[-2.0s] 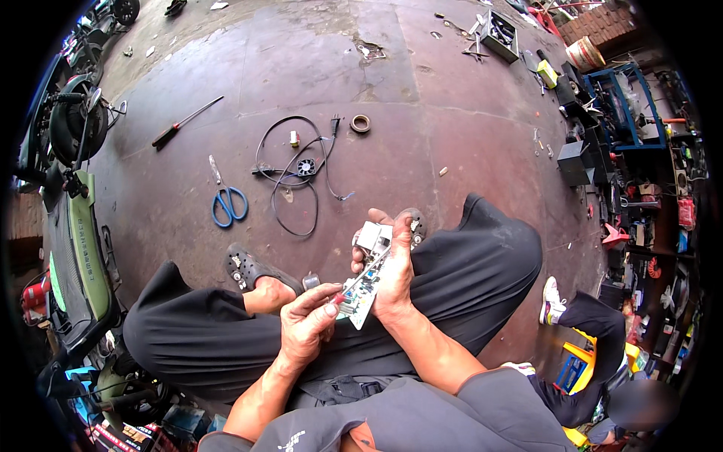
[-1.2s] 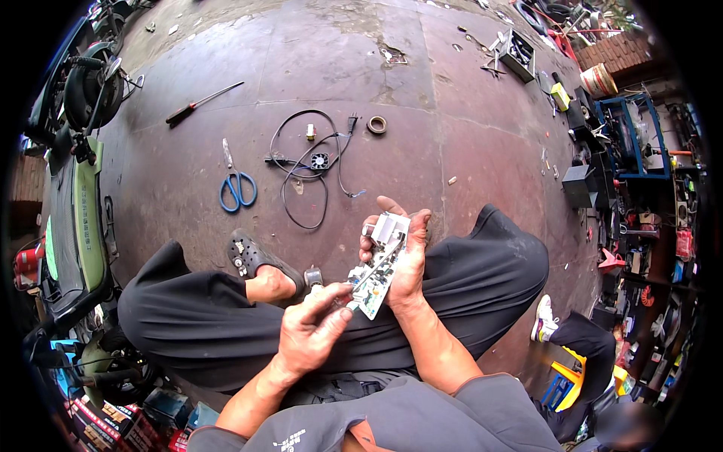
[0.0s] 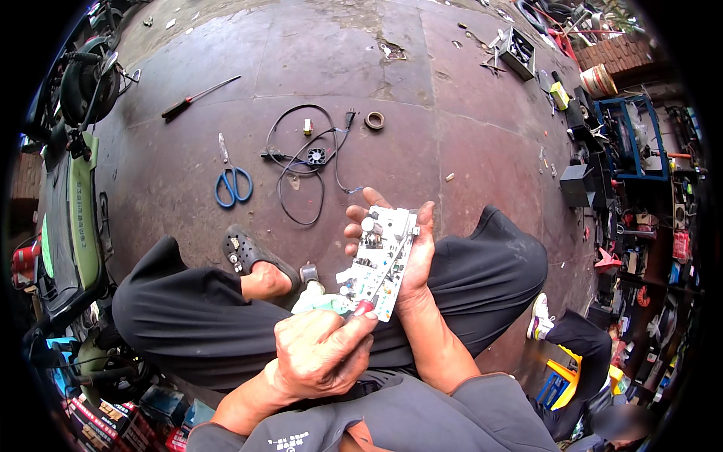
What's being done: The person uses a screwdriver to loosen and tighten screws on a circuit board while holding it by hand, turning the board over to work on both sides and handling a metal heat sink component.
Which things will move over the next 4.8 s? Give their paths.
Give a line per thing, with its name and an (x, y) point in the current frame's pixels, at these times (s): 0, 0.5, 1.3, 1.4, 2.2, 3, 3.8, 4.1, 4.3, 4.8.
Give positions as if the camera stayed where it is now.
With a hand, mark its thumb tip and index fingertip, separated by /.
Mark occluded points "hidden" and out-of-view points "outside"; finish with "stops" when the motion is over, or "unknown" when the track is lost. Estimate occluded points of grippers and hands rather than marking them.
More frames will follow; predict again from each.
circuit board with metal heat sink: (380, 263) (376, 265) (374, 267) (376, 269) (374, 270) (373, 272) (397, 280) (396, 279) (392, 281) (330, 239)
screwdriver with clear and red handle: (364, 308) (334, 315) (316, 256) (315, 245) (313, 281) (333, 304) (375, 316) (370, 314) (369, 319) (273, 242)
left hand: (354, 337)/(369, 316) (333, 336)/(334, 313) (315, 280)/(306, 248) (316, 273)/(303, 240) (336, 288)/(346, 273) (360, 318)/(358, 289) (395, 317)/(394, 289) (396, 312)/(389, 290) (394, 312)/(386, 293) (287, 238)/(298, 230)
right hand: (436, 203)/(369, 192) (427, 211)/(369, 194) (418, 204)/(363, 207) (416, 205)/(362, 210) (397, 323)/(386, 202) (442, 316)/(395, 203) (418, 246)/(406, 260) (410, 244)/(404, 258) (408, 243)/(399, 260) (323, 278)/(343, 211)

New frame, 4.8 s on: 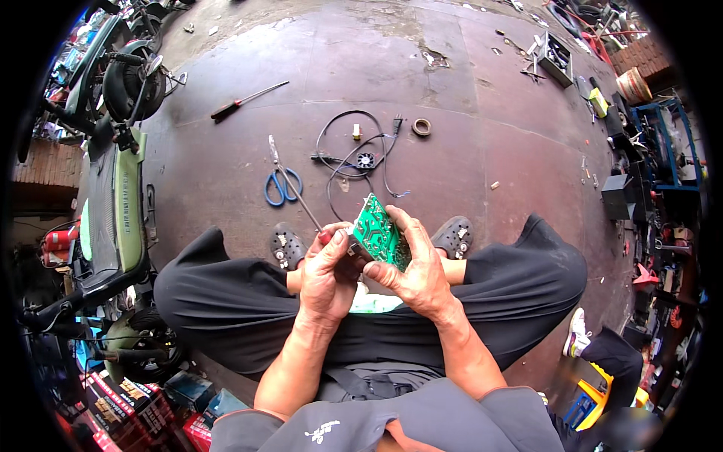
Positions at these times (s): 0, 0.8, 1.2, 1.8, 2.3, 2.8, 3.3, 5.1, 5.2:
circuit board with metal heat sink: (378, 235) (354, 245) (363, 257) (368, 257) (367, 254) (370, 249) (369, 249) (384, 234) (384, 234)
screwdriver with clear and red handle: (323, 235) (300, 235) (311, 238) (318, 237) (316, 238) (316, 235) (318, 236) (343, 243) (343, 243)
left hand: (337, 232)/(348, 226) (303, 240)/(320, 223) (316, 243)/(328, 232) (317, 241)/(337, 226) (324, 234)/(342, 223) (321, 228)/(349, 215) (323, 228)/(348, 218) (369, 257)/(365, 223) (369, 257)/(365, 224)
right hand: (370, 272)/(392, 211) (363, 274)/(380, 228) (375, 258)/(382, 245) (395, 246)/(387, 245) (387, 250)/(388, 244) (389, 242)/(388, 241) (398, 235)/(391, 236) (412, 228)/(403, 224) (412, 228)/(403, 224)

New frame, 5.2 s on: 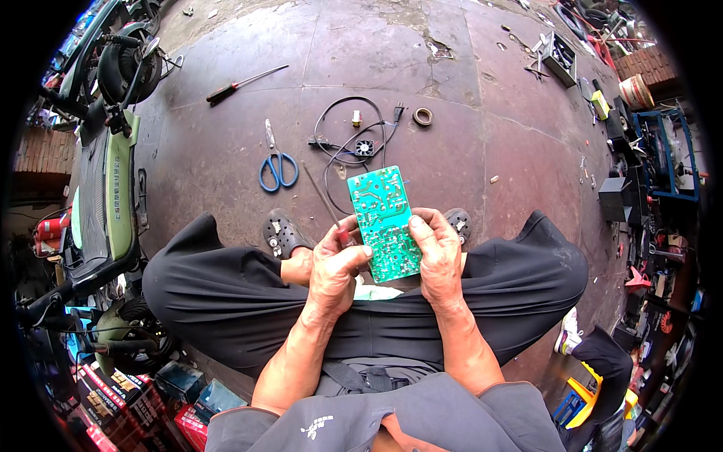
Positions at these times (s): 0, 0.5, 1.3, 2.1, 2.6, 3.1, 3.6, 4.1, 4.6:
circuit board with metal heat sink: (385, 224) (391, 221) (389, 220) (387, 222) (387, 223) (387, 223) (387, 223) (387, 220) (412, 215)
screwdriver with clear and red handle: (341, 232) (343, 233) (346, 233) (345, 234) (345, 234) (345, 234) (344, 233) (347, 231) (377, 228)
left hand: (368, 247)/(365, 212) (368, 249)/(367, 217) (370, 244)/(368, 224) (372, 244)/(369, 229) (372, 244)/(368, 229) (369, 243)/(369, 229) (366, 247)/(368, 230) (369, 241)/(368, 229) (396, 240)/(396, 226)

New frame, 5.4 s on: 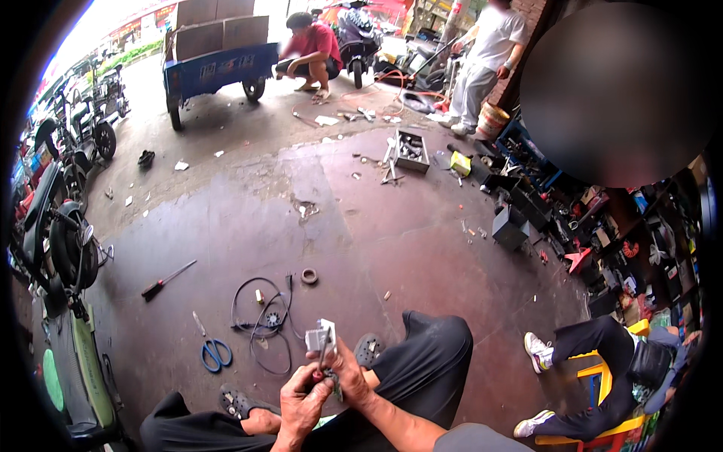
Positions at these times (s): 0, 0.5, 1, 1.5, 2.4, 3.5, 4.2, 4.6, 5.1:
circuit board with metal heat sink: (327, 353) (348, 351) (342, 355) (335, 360) (335, 360) (333, 359) (335, 358) (345, 345) (333, 311)
screwdriver with clear and red handle: (317, 374) (296, 403) (294, 414) (310, 410) (275, 405) (252, 443) (240, 438) (215, 427) (355, 431)
left hand: (329, 381)/(325, 368) (294, 419)/(290, 401) (291, 432)/(290, 416) (308, 426)/(303, 410) (267, 415)/(260, 405) outside outside outside outside
right hand: (333, 348)/(319, 334) (373, 323)/(334, 324) (368, 326)/(324, 331) (358, 334)/(314, 342) (357, 332)/(316, 338) (355, 331)/(317, 335) (356, 332)/(317, 336) (369, 306)/(319, 323) (352, 268)/(308, 281)

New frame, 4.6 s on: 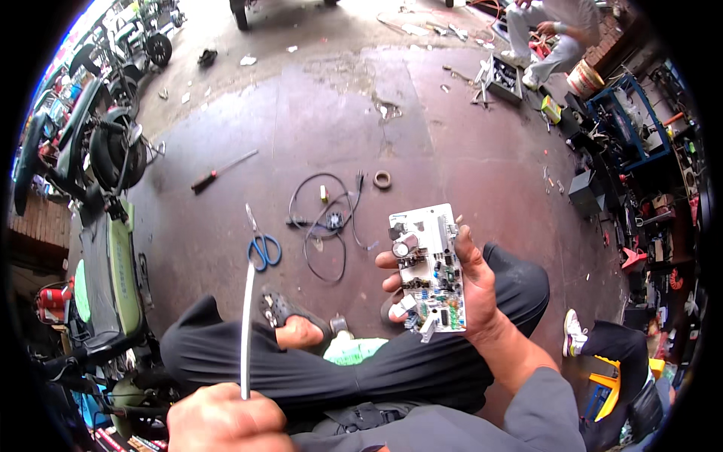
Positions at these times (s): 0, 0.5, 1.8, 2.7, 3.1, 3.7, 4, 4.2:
circuit board with metal heat sink: (428, 269) (420, 223) (391, 275) (390, 284) (389, 281) (390, 276) stops
screwdriver with clear and red handle: (245, 395) (438, 402) (275, 273) (275, 265) (269, 270) (298, 278) (303, 272) (308, 272)
left hand: outside outside (299, 267)/(292, 257) (262, 261)/(251, 246) (245, 275)/(236, 251) (277, 284)/(270, 259) (289, 290)/(275, 261) (295, 289)/(280, 260)
right hand: (468, 227)/(402, 234) (454, 176)/(398, 179) (408, 236)/(366, 256) (416, 237)/(364, 256) (414, 232)/(363, 253) (420, 229)/(365, 252) (427, 221)/(368, 239) (427, 225)/(370, 243)

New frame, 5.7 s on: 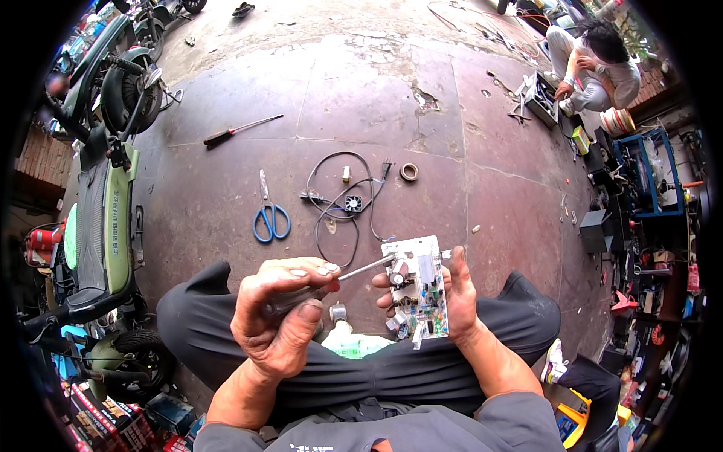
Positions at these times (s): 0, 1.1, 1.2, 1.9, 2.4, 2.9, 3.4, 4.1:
screwdriver with clear and red handle: (331, 284) (346, 283) (347, 278) (354, 275) (350, 277) (343, 271) (343, 276) (340, 282)
left hand: (318, 307)/(302, 277) (355, 303)/(330, 279) (353, 299)/(328, 268) (354, 293)/(335, 252) (345, 294)/(335, 262) (340, 292)/(322, 252) (337, 286)/(318, 250) (338, 292)/(315, 257)
right hand: (462, 246)/(394, 267) (446, 260)/(391, 271) (445, 259)/(393, 269) (445, 253)/(393, 267) (439, 257)/(391, 271) (417, 276)/(387, 270) stops

